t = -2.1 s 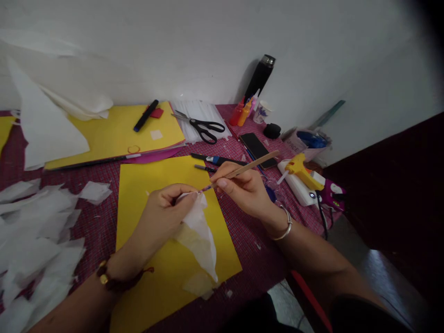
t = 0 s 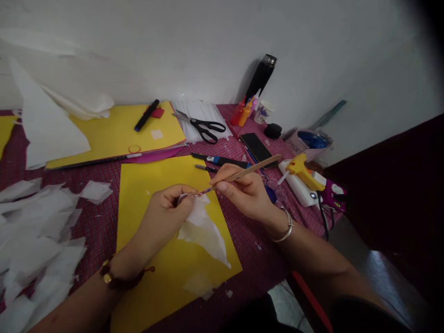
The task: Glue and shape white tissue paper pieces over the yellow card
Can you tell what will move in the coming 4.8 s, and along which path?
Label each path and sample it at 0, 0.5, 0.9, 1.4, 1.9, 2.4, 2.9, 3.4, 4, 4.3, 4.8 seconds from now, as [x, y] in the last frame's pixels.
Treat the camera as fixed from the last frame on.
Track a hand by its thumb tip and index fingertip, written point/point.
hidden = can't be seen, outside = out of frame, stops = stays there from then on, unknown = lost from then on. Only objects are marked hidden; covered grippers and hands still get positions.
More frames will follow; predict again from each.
white tissue paper sheet: [203, 229] [204, 229] [205, 224] [208, 223] [199, 229] [180, 294] [197, 307] [196, 302] [195, 294] [196, 292] [196, 288]
flat wooden stick with purple tip: [241, 174] [243, 172] [239, 168] [233, 174] [265, 168] [216, 209] [229, 223] [232, 224] [233, 220] [233, 216] [232, 213]
left hand: [196, 196]/[201, 200] [199, 195]/[204, 198] [192, 188]/[193, 192] [194, 190]/[195, 192] [176, 238]/[169, 232] [166, 262]/[160, 260] [193, 252]/[198, 258] [204, 265]/[200, 256] [200, 255]/[203, 253] stops
right hand: [217, 186]/[211, 189] [217, 183]/[212, 186] [218, 178]/[210, 181] [203, 206]/[206, 203] [232, 202]/[232, 198] [196, 231]/[207, 237] [202, 256]/[205, 256] [195, 262]/[206, 252] [195, 249]/[202, 240] [195, 244]/[203, 239] [196, 240]/[203, 237]

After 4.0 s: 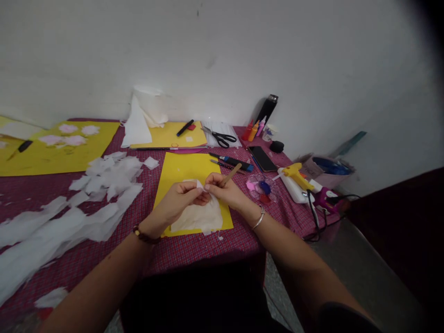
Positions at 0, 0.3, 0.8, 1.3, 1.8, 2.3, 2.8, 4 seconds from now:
flat wooden stick with purple tip: [228, 178] [229, 176] [228, 176] [228, 177] [224, 188] [238, 193] [227, 196] [229, 192]
left hand: [206, 190]/[207, 195] [207, 192]/[209, 196] [206, 193]/[209, 197] [206, 192]/[209, 198] [203, 190]/[205, 197] [201, 188]/[206, 193] [201, 191]/[200, 203] [207, 191]/[204, 194]
right hand: [203, 188]/[208, 189] [204, 187]/[209, 189] [205, 186]/[209, 189] [205, 187]/[209, 190] [203, 190]/[202, 189] [220, 184]/[215, 184] [206, 189]/[205, 191] [206, 190]/[209, 190]

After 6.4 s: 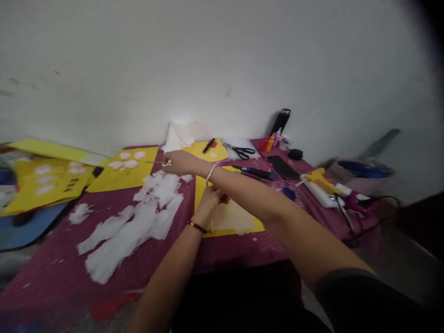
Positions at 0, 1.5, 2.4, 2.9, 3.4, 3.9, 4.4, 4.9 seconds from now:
white tissue paper sheet: [231, 216] [244, 199] [241, 192] [231, 195] [242, 207] [236, 204] [244, 202] [241, 203]
flat wooden stick with purple tip: hidden [249, 177] [264, 168] [257, 172] [251, 178] [251, 179] [250, 184] [248, 185]
left hand: [229, 189]/[228, 190] [236, 188]/[233, 187] [227, 193]/[225, 190] [227, 183]/[224, 183] [242, 195]/[237, 196] [233, 186]/[232, 191] [247, 191]/[245, 197] [243, 187]/[239, 190]
right hand: [166, 169]/[167, 168] [237, 185]/[239, 183] [249, 173]/[252, 172] [247, 175]/[243, 178] [240, 192]/[242, 187] [239, 186]/[241, 186] [244, 184]/[241, 186] [244, 185]/[238, 186]

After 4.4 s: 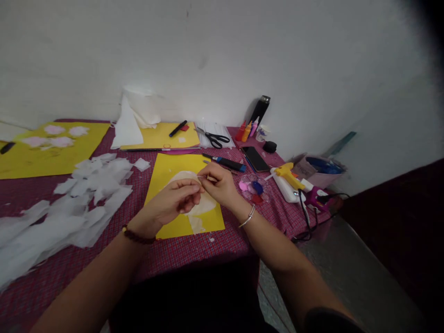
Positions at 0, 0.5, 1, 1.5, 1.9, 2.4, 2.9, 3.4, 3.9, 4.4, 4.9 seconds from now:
white tissue paper sheet: [199, 201] [195, 201] [194, 203] [194, 203] [194, 203] [189, 203] [190, 196] [192, 205] [193, 201] [205, 200] [208, 203]
flat wooden stick with purple tip: [210, 179] [208, 179] [207, 181] [207, 182] [205, 183] [210, 181] [220, 167] [219, 169] [231, 166] [229, 158] [232, 158]
left hand: [202, 188]/[200, 194] [199, 183]/[194, 185] [199, 183]/[192, 187] [198, 183]/[194, 188] [195, 183]/[191, 188] [194, 183]/[189, 188] [188, 179]/[184, 167] [196, 182]/[193, 176] [197, 179]/[195, 180] [201, 184]/[196, 185] [201, 184]/[201, 182]
right hand: [203, 177]/[199, 181] [203, 179]/[194, 181] [202, 181]/[191, 181] [203, 181]/[192, 181] [201, 182]/[190, 183] [197, 184]/[190, 182] [197, 176]/[203, 177] [197, 178]/[199, 175] [235, 150]/[218, 164] [218, 163]/[215, 164] [214, 165]/[213, 167]

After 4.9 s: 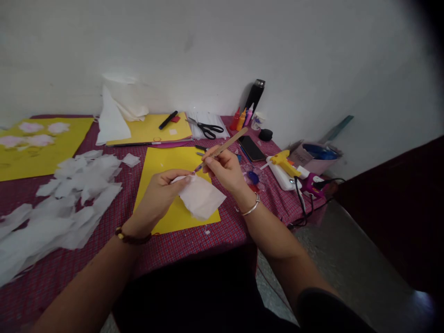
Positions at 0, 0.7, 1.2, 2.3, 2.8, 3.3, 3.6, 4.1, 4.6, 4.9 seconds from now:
white tissue paper sheet: [201, 196] [201, 197] [201, 196] [197, 198] [193, 200] stops

